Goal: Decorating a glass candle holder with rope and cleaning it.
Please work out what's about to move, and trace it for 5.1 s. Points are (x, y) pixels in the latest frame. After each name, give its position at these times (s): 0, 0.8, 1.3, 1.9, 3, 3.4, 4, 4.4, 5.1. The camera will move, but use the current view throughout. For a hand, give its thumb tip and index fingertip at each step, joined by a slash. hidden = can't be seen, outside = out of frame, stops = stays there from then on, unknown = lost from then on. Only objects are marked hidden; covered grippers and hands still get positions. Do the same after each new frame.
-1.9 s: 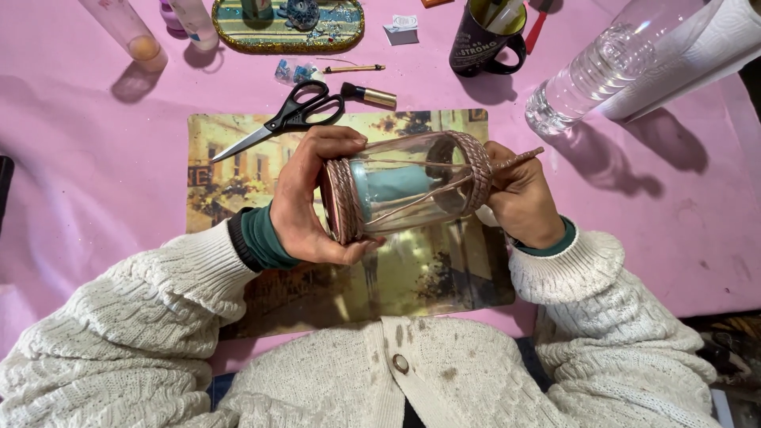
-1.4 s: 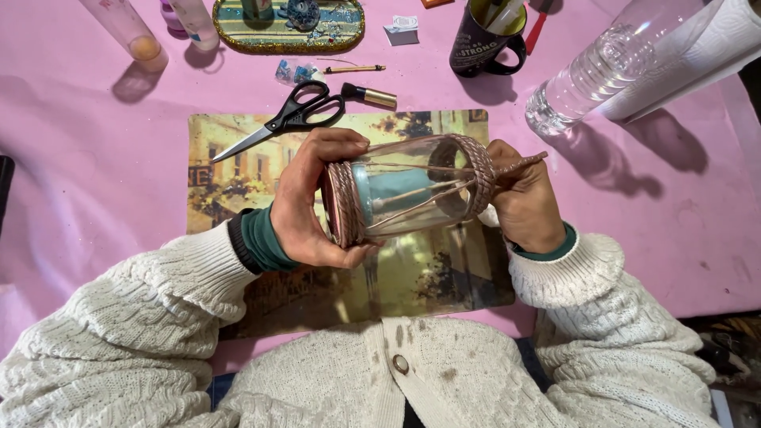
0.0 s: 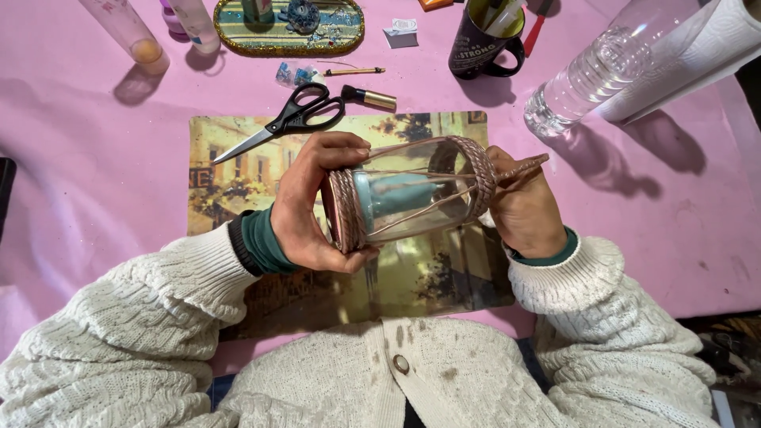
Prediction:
rope-wrapped glass candle holder with teal candle: (410, 190) (409, 191) (410, 192) (410, 194) (409, 198) (405, 186) (404, 184) (403, 179) (400, 177)
thin wooden stick: (440, 194) (439, 199) (440, 200) (441, 200) (440, 188) (436, 177) hidden hidden hidden
left hand: (379, 251)/(364, 155) (378, 251)/(364, 155) (380, 252)/(365, 155) (381, 255)/(369, 158) (379, 256)/(370, 161) (375, 243)/(359, 146) (370, 241)/(355, 139) (368, 236)/(350, 132) (369, 239)/(358, 130)
right hand: (463, 190)/(474, 177) (462, 195)/(468, 172) (459, 200)/(458, 180) (469, 202)/(466, 191) (466, 197)/(463, 185) (461, 182)/(456, 161) (461, 207)/(461, 188) (453, 206)/(452, 193) (446, 204)/(451, 197)

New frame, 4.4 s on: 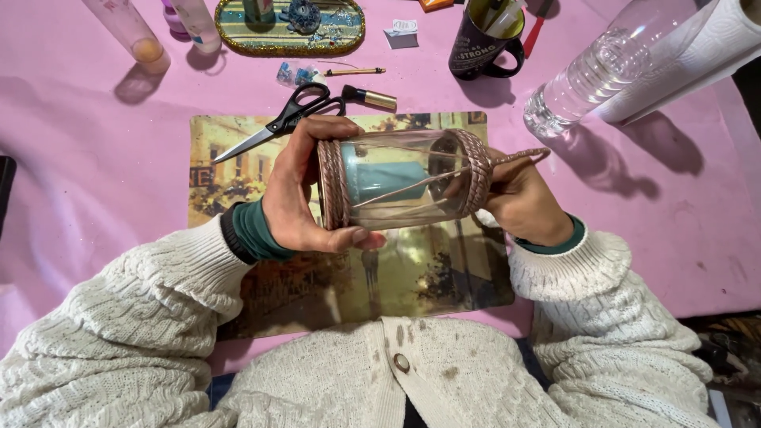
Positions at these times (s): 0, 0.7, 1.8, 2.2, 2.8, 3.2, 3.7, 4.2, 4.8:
rope-wrapped glass candle holder with teal candle: (404, 178) (402, 176) (403, 181) (403, 181) (405, 182) (405, 181) (403, 181) (401, 179) (397, 165)
left hand: (369, 234)/(352, 132) (371, 237)/(360, 130) (373, 237)/(362, 134) (372, 237)/(359, 133) (372, 235)/(360, 132) (370, 237)/(358, 133) (369, 239)/(357, 133) (372, 238)/(360, 133) (353, 202)/(340, 111)
right hand: (453, 206)/(452, 193) (447, 204)/(452, 197) (461, 197)/(461, 176) (462, 197)/(459, 181) (458, 199)/(458, 184) (463, 198)/(463, 182) (460, 200)/(459, 183) (470, 199)/(470, 183) (458, 181)/(456, 188)

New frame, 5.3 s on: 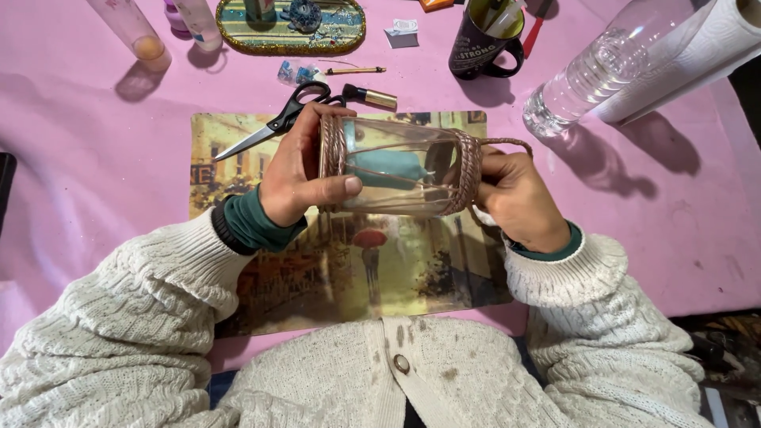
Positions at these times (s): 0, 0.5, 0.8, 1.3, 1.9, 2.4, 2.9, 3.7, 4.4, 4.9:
rope-wrapped glass candle holder with teal candle: (400, 165) (392, 159) (374, 144) (340, 126) (347, 131) (358, 147) (357, 152) (384, 155) (356, 141) (359, 135)
thin wooden stick: (440, 187) (439, 177) (507, 164) (477, 202) (465, 152) (469, 159) stops
large white cotton wad: (482, 215) (482, 215) (482, 215) (482, 215) (482, 215) (509, 196) stops
small twisted cotton piece: hidden hidden hidden hidden hidden (440, 213) (399, 210) (407, 211) stops
left hand: (358, 189)/(349, 114) (352, 173)/(343, 111) (313, 143)/(331, 98) (253, 113)/(293, 109) (264, 130)/(303, 104) (279, 153)/(313, 123) (286, 153)/(324, 133) (337, 216)/(365, 146) (357, 204)/(338, 119) (350, 183)/(300, 99)
right hand: (447, 182)/(443, 175) (453, 172)/(451, 163) (551, 173)/(552, 165) (485, 198)/(476, 196) (489, 154)/(493, 144) (455, 226)/(453, 221) (428, 275)/(411, 222) (489, 5)/(474, 33) (344, 75)/(354, 100) outside

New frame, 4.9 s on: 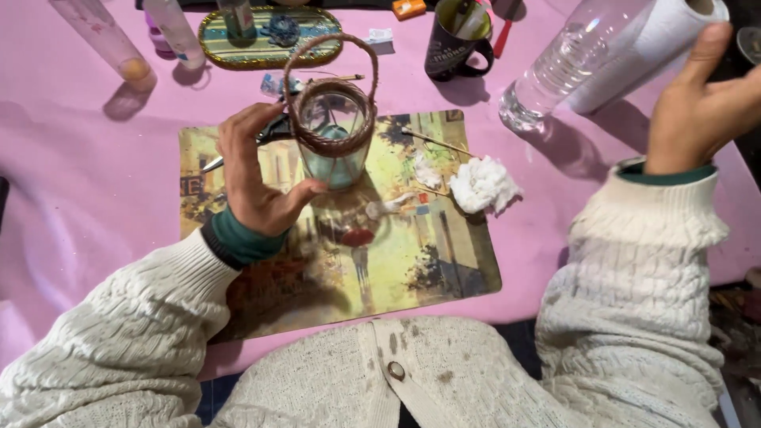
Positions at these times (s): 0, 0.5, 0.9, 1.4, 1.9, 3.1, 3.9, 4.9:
paper towel roll: (648, 50) (644, 55) (701, 102) (476, 241) (425, 230) (452, 268) (563, 173) (638, 85)
white paper towel sheet: hidden hidden hidden hidden hidden hidden (342, 196) (356, 171)
left hand: (330, 181)/(279, 107) (377, 241)/(369, 206) (377, 257)/(372, 228) (433, 270)/(453, 175) (390, 199)/(378, 193) (418, 279)/(434, 184) (336, 190)/(344, 172) (371, 174)/(370, 151)
right hand: (717, 25)/(748, 31) (653, 21)/outside (756, 91)/(749, 83) (514, 227)/(521, 126) (484, 156)/(436, 158) (483, 244)/(436, 181) (593, 159)/(592, 176) unknown

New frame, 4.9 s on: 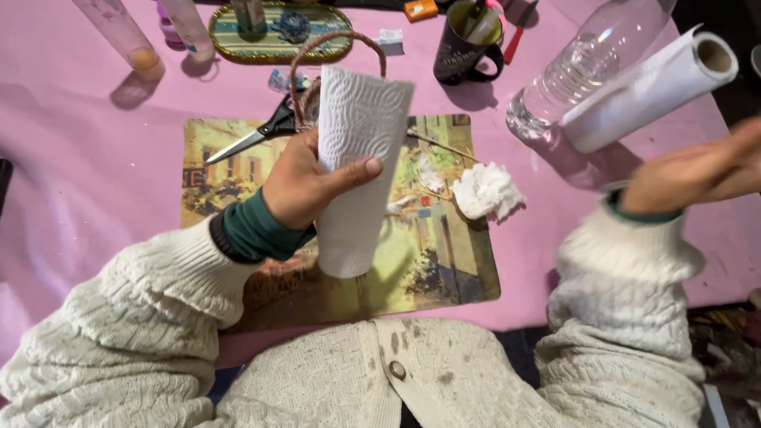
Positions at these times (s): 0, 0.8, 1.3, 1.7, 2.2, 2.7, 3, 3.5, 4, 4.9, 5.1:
white paper towel sheet: (357, 166) (408, 181) (408, 158) (425, 192) (406, 226) (394, 193) (399, 143) (417, 186) (418, 181) (403, 167) (461, 110)
left hand: (372, 170)/(372, 147) (338, 158)/(343, 145) (351, 176)/(369, 100) (336, 172)/(335, 152) (384, 214)/(384, 185) (385, 196)/(372, 191) (375, 175)/(372, 155) (386, 199)/(385, 183) (383, 198)/(382, 181) (381, 169)/(346, 145) (340, 171)/(275, 102)

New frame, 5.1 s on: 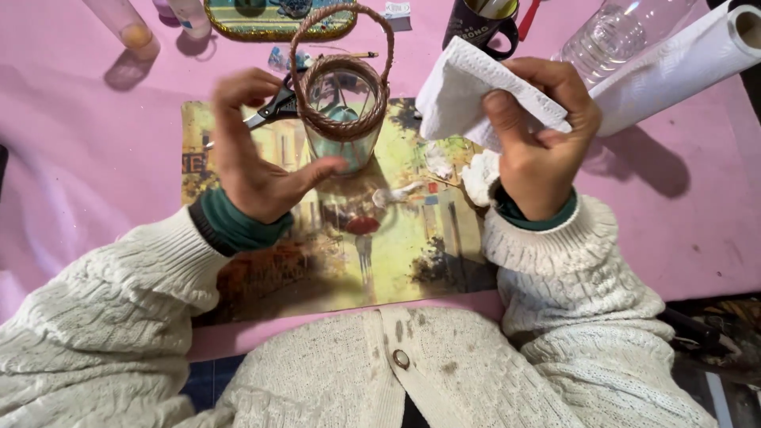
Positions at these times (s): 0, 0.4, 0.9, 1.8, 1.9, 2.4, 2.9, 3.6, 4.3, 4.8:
rope-wrapped glass candle holder with teal candle: (341, 113) (349, 103) (375, 141) (407, 158) (407, 158) (415, 175) (412, 138) (383, 147) (389, 167) (388, 172)
white paper towel sheet: (478, 93) (459, 80) (441, 135) (503, 159) (493, 158) (441, 190) (430, 158) (411, 167) (385, 204) (405, 192)
left hand: (346, 158)/(277, 83) (301, 79)/(343, 89) (369, 184)/(362, 90) (376, 196)/(414, 105) (377, 201)/(413, 104) (390, 196)/(432, 119) (374, 190)/(327, 45) (338, 142)/(330, 75) (357, 160)/(344, 96) (351, 173)/(345, 93)
right hand: (484, 99)/(507, 73) (466, 94)/(484, 78) (456, 161)/(453, 147) (502, 187)/(494, 149) (494, 197)/(481, 176) (499, 240)/(465, 207) (468, 200)/(431, 151) (456, 234)/(431, 161) (441, 271)/(385, 202) (447, 264)/(434, 252)

